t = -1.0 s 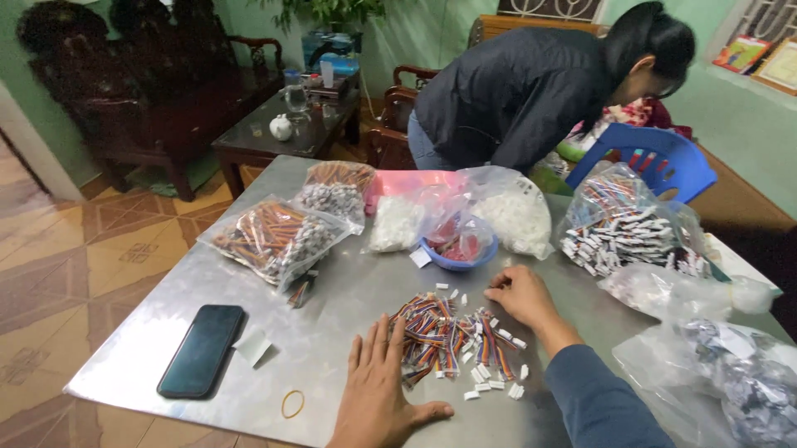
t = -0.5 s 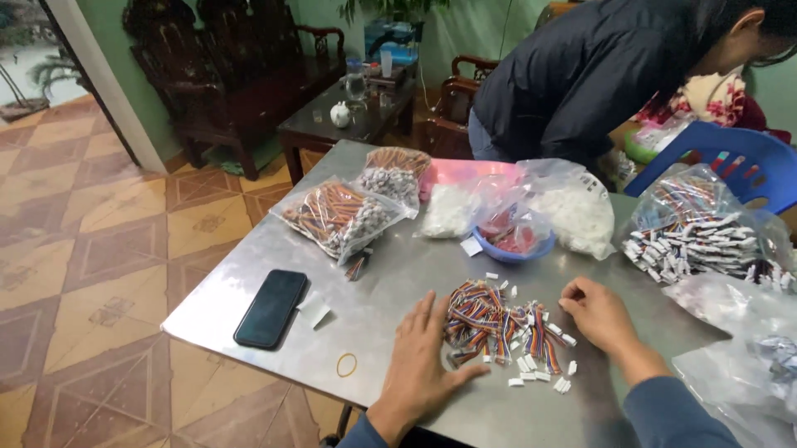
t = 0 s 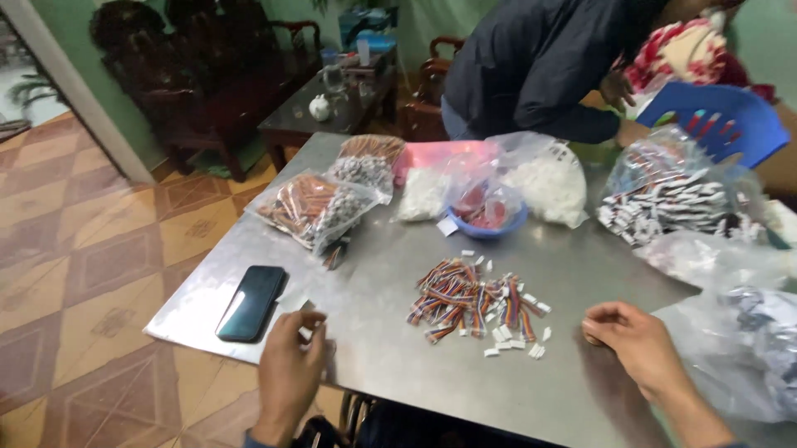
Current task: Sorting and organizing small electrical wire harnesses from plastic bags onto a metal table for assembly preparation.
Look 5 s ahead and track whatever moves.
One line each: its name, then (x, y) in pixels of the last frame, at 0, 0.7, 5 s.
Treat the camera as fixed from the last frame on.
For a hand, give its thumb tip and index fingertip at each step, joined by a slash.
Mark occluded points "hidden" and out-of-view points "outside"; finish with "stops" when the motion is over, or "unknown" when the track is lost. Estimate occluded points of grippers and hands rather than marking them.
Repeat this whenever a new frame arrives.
left hand: (324, 329)/(327, 323) (458, 370)/(456, 368) unknown
right hand: (585, 323)/(587, 318) (505, 378)/(520, 362) (513, 365)/(541, 308)

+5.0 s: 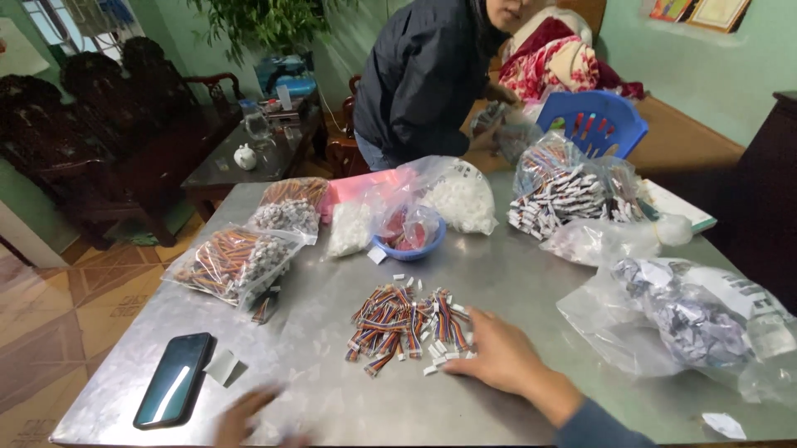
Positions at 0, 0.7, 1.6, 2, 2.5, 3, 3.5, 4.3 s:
pile of loose multicolored wire harnesses: (408, 326) (370, 309) stops
single multicolored wire harness: hidden hidden hidden hidden (400, 331) (411, 330) (424, 335) (416, 325)
right hand: (445, 371)/(463, 310) (421, 287)/(424, 292) (421, 332)/(416, 331) (405, 357)/(405, 357) (404, 337)/(409, 346) (403, 336)/(413, 344) (416, 327)/(425, 334) (421, 343)/(425, 349)

